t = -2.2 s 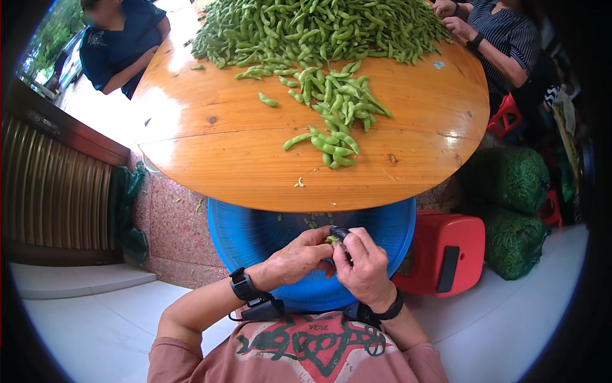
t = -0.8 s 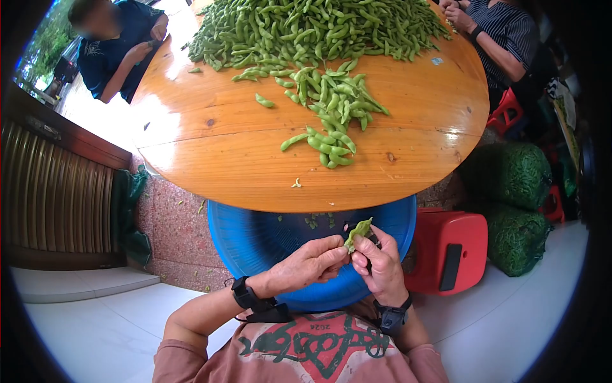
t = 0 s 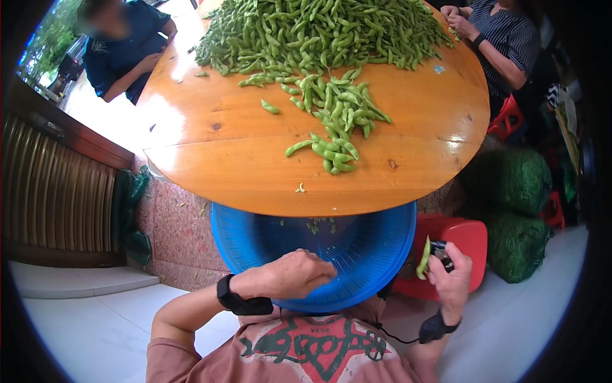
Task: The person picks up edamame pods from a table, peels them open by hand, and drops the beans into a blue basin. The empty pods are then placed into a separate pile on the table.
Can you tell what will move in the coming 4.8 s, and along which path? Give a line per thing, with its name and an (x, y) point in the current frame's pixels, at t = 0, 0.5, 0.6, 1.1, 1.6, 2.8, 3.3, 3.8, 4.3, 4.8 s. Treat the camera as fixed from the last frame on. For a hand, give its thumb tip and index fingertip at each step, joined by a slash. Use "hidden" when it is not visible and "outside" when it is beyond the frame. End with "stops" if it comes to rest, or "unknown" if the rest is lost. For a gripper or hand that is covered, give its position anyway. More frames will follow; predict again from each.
black pod-shelling tool: (441, 256) (421, 239) (400, 237) (361, 236) (394, 241) (424, 244) (373, 236) (358, 245) (347, 252) (333, 245)
green edamame pod: (298, 146) (299, 140) (297, 142) (346, 237) (388, 247) hidden hidden hidden hidden hidden
green edamame pod: hidden hidden hidden hidden hidden hidden (353, 218) (352, 233) (335, 245) (320, 244)
left hand: (327, 278)/(333, 271) (294, 149)/(290, 141) (289, 148)/(284, 140) (334, 245)/(330, 244) (374, 265)/(377, 253) (318, 184)/(326, 165) (341, 237)/(331, 230) (342, 246)/(330, 244) (335, 253)/(329, 242) (319, 245)/(327, 239)
right hand: (429, 258)/(430, 256) (416, 244)/(420, 243) (394, 244)/(397, 244) (355, 241)/(359, 252) (384, 244)/(382, 241) (419, 249)/(416, 247) (374, 238)/(366, 241) (354, 248)/(347, 250) (336, 255)/(333, 257) (328, 250)/(328, 249)

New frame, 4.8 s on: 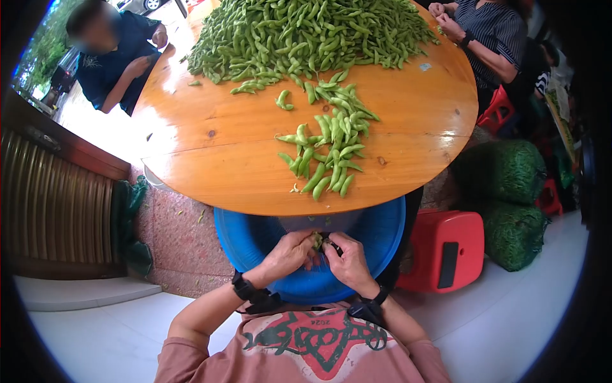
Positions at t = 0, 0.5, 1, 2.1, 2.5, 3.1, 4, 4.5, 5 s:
black pod-shelling tool: (330, 242) (334, 229) (329, 233) (331, 225) (432, 241) (446, 236) (453, 243) (448, 240) (451, 236)
blue plastic basin: (309, 234) (309, 234) (309, 234) (309, 234) (317, 210) (303, 208) (304, 215) (298, 227) (313, 240)
green edamame pod: (317, 241) (325, 225) (320, 230) (318, 223) (422, 234) (437, 227) (445, 233) (438, 231) (445, 228)
left hand: (316, 243)/(324, 237) (326, 229)/(333, 222) (316, 226)/(322, 232) (313, 227)/(319, 223) (330, 279)/(331, 258) (315, 276)/(318, 262) (321, 283)/(328, 263) (339, 301)/(337, 270) (331, 319)/(346, 296)
right hand: (324, 247)/(325, 246) (334, 233)/(334, 229) (329, 232)/(328, 236) (327, 225)/(328, 227) (428, 240)/(425, 245) (442, 233)/(439, 234) (449, 239)/(446, 243) (444, 237)/(441, 239) (449, 232)/(447, 238)

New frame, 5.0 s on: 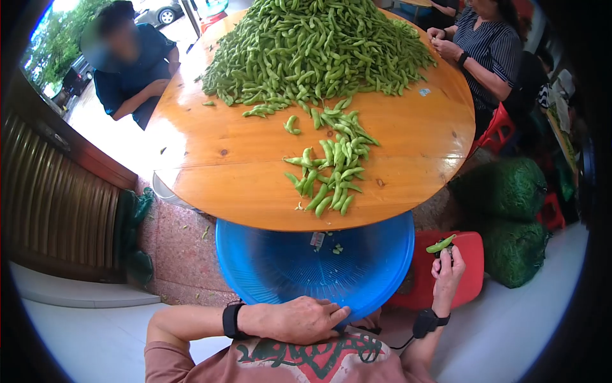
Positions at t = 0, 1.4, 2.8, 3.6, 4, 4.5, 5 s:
black pod-shelling tool: (447, 253) (365, 223) (360, 236) (355, 245) (441, 249) (416, 248) (358, 237)
green edamame pod: hidden (352, 220) (348, 231) (340, 240) (425, 243) hidden hidden
green edamame pod: hidden hidden hidden (333, 214) (333, 214) (313, 200) (346, 236)
left hand: (329, 329)/(344, 307) (347, 230)/(340, 227) (345, 238)/(354, 227) (338, 243)/(346, 244) (338, 266)/(349, 253) (310, 224)/(317, 212) (340, 245)/(343, 239)
right hand: (445, 249)/(443, 255) (360, 231)/(356, 234) (355, 245)/(357, 241) (350, 247)/(351, 250) (434, 253)/(430, 255) (415, 253)/(415, 252) (355, 242)/(349, 246)

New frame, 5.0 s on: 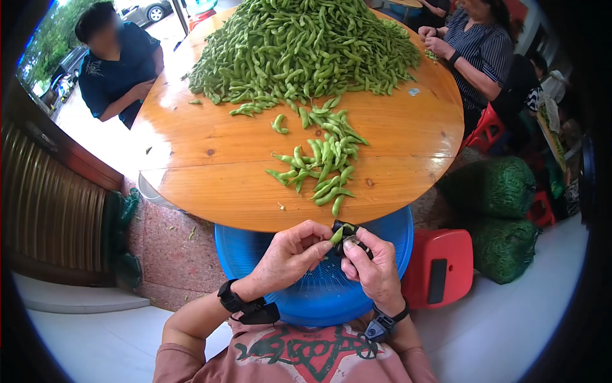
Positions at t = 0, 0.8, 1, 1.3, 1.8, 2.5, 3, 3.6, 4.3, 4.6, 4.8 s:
black pod-shelling tool: (349, 237) (352, 250) (351, 250) (350, 258) (345, 254) (424, 255) (354, 241) (360, 250) (348, 251) stops
green edamame pod: (337, 237) (340, 252) (345, 248) (337, 257) (333, 254) hidden hidden hidden hidden hidden hidden
green edamame pod: hidden hidden hidden hidden hidden hidden (344, 238) (349, 252) (338, 249) (337, 252) (336, 255)
left hand: (330, 246)/(333, 240) (339, 266)/(334, 254) (336, 258)/(333, 251) (332, 250)/(331, 271) (328, 259)/(336, 257) (327, 217)/(331, 206) (336, 244)/(337, 244) (348, 261)/(345, 259) (338, 249)/(342, 264) (336, 254)/(340, 264) (331, 258)/(339, 262)
right hand: (346, 243)/(340, 247) (348, 257)/(344, 260) (347, 256)/(347, 262) (342, 263)/(344, 266) (344, 259)/(345, 256) (421, 260)/(420, 256) (352, 247)/(351, 256) (357, 253)/(352, 256) (346, 260)/(347, 254) stops

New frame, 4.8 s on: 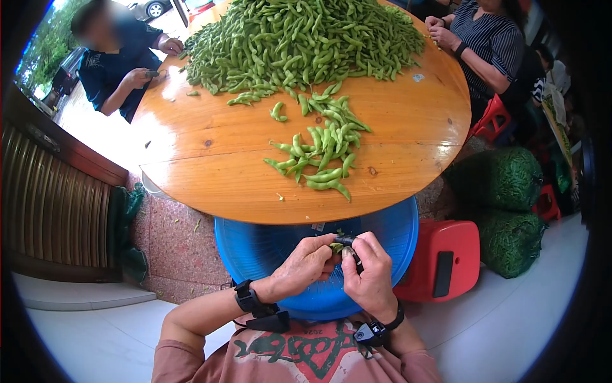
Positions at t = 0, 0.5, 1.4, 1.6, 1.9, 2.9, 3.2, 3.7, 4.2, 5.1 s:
black pod-shelling tool: (348, 246) (452, 253) (355, 226) (358, 233) (359, 243) (339, 242) (352, 239) (350, 248) (364, 241) (355, 232)
green edamame pod: hidden hidden (348, 216) (348, 232) (350, 244) (330, 241) (336, 236) (331, 246) (341, 254) (350, 243)
left hand: (332, 251)/(340, 255) (317, 193)/(320, 183) (337, 229)/(331, 229) (339, 242)/(334, 232) (342, 255)/(344, 236) (328, 241)/(345, 232) (335, 237)/(346, 234) (326, 243)/(330, 241) (339, 249)/(341, 261) (344, 243)/(340, 249)
right hand: (348, 253)/(349, 248) (449, 258)/(450, 244) (354, 231)/(346, 233) (356, 236)/(351, 240) (354, 254)/(350, 255) (340, 253)/(340, 248) (352, 246)/(353, 245) (335, 250)/(344, 253) (349, 249)/(353, 247) (352, 246)/(357, 237)

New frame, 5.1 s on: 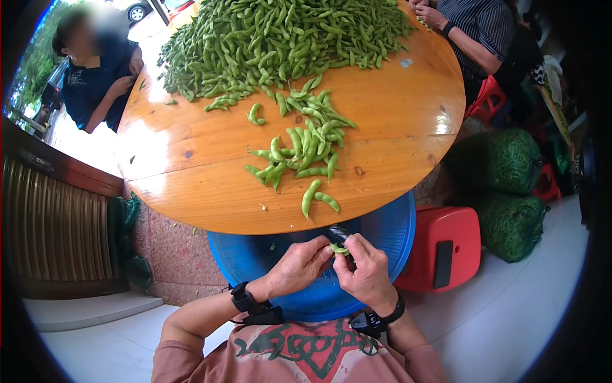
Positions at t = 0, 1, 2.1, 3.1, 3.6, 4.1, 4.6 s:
black pod-shelling tool: (342, 238) (336, 253) (455, 251) (348, 249) (347, 255) (346, 257) (347, 260)
green edamame pod: (338, 249) (326, 260) hidden hidden hidden hidden hidden
green edamame pod: (309, 196) (309, 196) (309, 196) (338, 235) (340, 239) (342, 251) (335, 251)
left hand: (332, 249)/(329, 254) (314, 257)/(321, 268) (377, 252)/(375, 227) (325, 249)/(321, 248) (324, 252)/(321, 250) (327, 260)/(324, 255) (324, 262)/(326, 251)
right hand: (340, 253)/(345, 243) (328, 263)/(331, 253) (442, 254)/(457, 235) (346, 247)/(341, 253) (350, 256)/(341, 255) (347, 256)/(337, 253) (336, 266)/(334, 264)

